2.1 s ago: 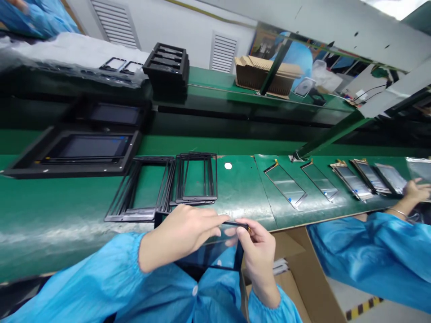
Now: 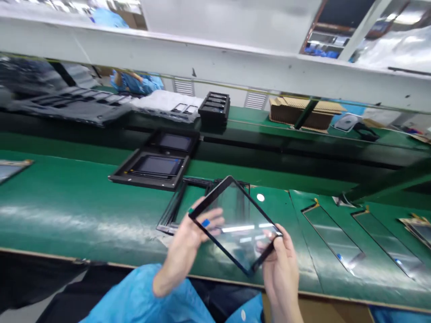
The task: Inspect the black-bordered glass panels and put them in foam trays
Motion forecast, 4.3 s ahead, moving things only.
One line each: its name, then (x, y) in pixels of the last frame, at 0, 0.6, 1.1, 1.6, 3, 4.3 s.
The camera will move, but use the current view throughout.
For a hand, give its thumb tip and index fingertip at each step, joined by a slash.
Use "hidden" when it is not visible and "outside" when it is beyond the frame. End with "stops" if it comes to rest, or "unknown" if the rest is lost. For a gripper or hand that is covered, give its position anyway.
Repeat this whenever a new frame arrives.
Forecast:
black-bordered glass panel: (236, 224) (159, 166) stops
black-bordered glass panel: (333, 236) (333, 236) (333, 236) (313, 278) (253, 262) (251, 281)
thin black plastic frame: (231, 203) (231, 203) (231, 203) (227, 205) (248, 263) (245, 280)
left hand: (199, 227)/(203, 200) (162, 166)/(163, 164) (224, 181)/(222, 175) (230, 188)/(230, 179) (233, 234)/(232, 214) (237, 248)/(237, 229)
right hand: (273, 233)/(272, 226) (293, 237)/(294, 224) (301, 258)/(311, 244) (323, 294)/(326, 283) (267, 265)/(276, 243) (285, 249)/(278, 240)

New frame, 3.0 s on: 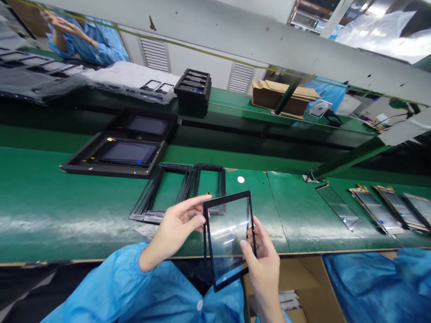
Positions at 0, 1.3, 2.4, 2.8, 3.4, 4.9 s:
black-bordered glass panel: (231, 239) (227, 255) (222, 244) (222, 245) (222, 252) (224, 238)
thin black plastic frame: (226, 240) (224, 254) (219, 246) (219, 247) (219, 254) (223, 239)
left hand: (209, 215)/(210, 197) (214, 228)/(215, 211) (204, 219)/(199, 210) (201, 219)/(197, 211) (225, 236)/(234, 229) (204, 213)/(203, 205)
right hand: (243, 239)/(252, 219) (258, 223)/(253, 216) (265, 226)/(253, 234) (266, 230)/(256, 230) (250, 237)/(244, 228) (266, 229)/(260, 221)

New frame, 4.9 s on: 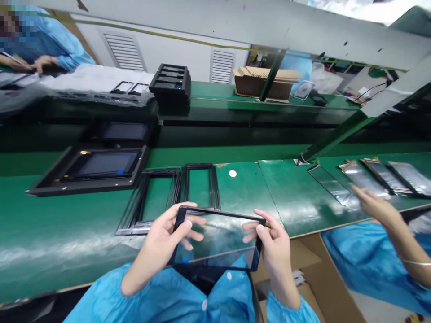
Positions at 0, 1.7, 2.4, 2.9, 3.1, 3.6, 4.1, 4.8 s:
black-bordered glass panel: (218, 240) (125, 133) (125, 137) (125, 137) (125, 137) (125, 137) hidden hidden
thin black plastic frame: (218, 240) (125, 133) (125, 137) (125, 137) (125, 137) (125, 137) hidden hidden
black foam tray: hidden hidden hidden outside outside outside (60, 145) (84, 151)
left hand: (193, 218)/(193, 208) (132, 137)/(129, 131) (21, 255)/(12, 249) outside outside outside (134, 156)/(130, 149) (153, 156)/(150, 148)

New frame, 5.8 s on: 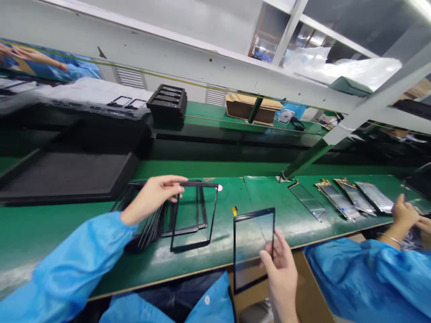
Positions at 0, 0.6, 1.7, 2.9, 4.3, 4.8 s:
black-bordered glass panel: (255, 249) (218, 252) (212, 244) (206, 250) (202, 261) (205, 273)
thin black plastic frame: (195, 216) (211, 238) (213, 248) (205, 254) (201, 265) (203, 278)
left hand: (184, 187)/(187, 181) (196, 221)/(199, 206) (200, 223)/(201, 210) (192, 233)/(194, 220) (206, 245)/(217, 238) (201, 240)/(207, 236)
right hand: (263, 248)/(273, 232) (230, 248)/(238, 229) (231, 247)/(240, 227) (245, 235)/(237, 246) (225, 245)/(216, 235) (237, 238)/(225, 246)

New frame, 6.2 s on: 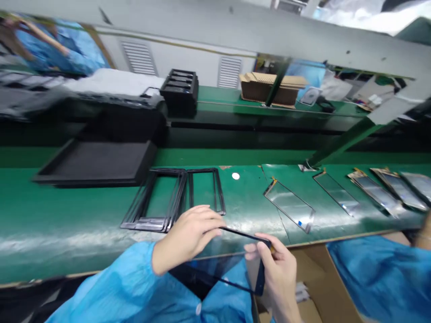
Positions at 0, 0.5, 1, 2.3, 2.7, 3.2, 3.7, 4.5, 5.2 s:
black-bordered glass panel: (222, 258) (173, 279) (78, 151) (98, 156) stops
thin black plastic frame: (222, 258) (173, 279) (78, 151) (98, 156) stops
black-bordered glass panel: (290, 205) (290, 205) (290, 205) (248, 251) (231, 253) (231, 251) (231, 248) (232, 250) (240, 252)
thin black plastic frame: (205, 191) (205, 191) (205, 191) (207, 227) (220, 225) (224, 235) (224, 238) (230, 245) (233, 245)
left hand: (219, 231)/(229, 230) (176, 258)/(196, 223) (66, 144)/(60, 141) (191, 204)/(194, 186) (203, 215)/(208, 199) (206, 218)/(209, 201) (206, 216)/(210, 198) (209, 219)/(212, 231) (214, 225)/(219, 207)
right hand: (257, 238)/(254, 236) (207, 237)/(202, 224) (256, 216)/(251, 211) (261, 235)/(269, 215) (243, 237)/(249, 216) (243, 237)/(249, 216) (244, 239)/(252, 218) (245, 242)/(254, 222) (251, 244)/(261, 225)

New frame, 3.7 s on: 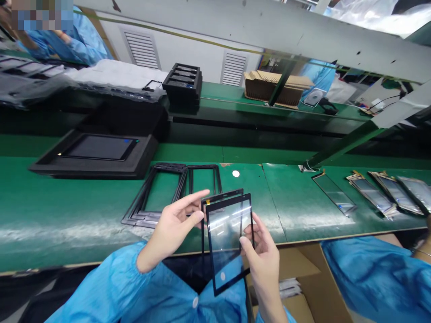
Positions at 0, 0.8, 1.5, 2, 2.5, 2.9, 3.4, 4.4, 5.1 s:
black-bordered glass panel: (230, 243) (231, 245) (239, 247) (235, 250) (234, 250) (234, 247) (232, 245) stops
thin black plastic frame: (222, 233) (228, 240) (232, 241) (231, 236) (230, 230) (229, 240) (227, 241) (221, 246) (227, 240)
left hand: (206, 211)/(210, 194) (209, 214)/(212, 226) (214, 220)/(219, 203) (211, 215)/(215, 199) (209, 214)/(215, 201) (211, 219)/(217, 204) (212, 215)/(215, 201) (206, 208)/(213, 208) (209, 211)/(213, 200)
right hand: (243, 235)/(251, 216) (243, 238)/(253, 220) (249, 240)/(260, 222) (246, 241)/(256, 223) (245, 242)/(253, 223) (245, 240)/(255, 222) stops

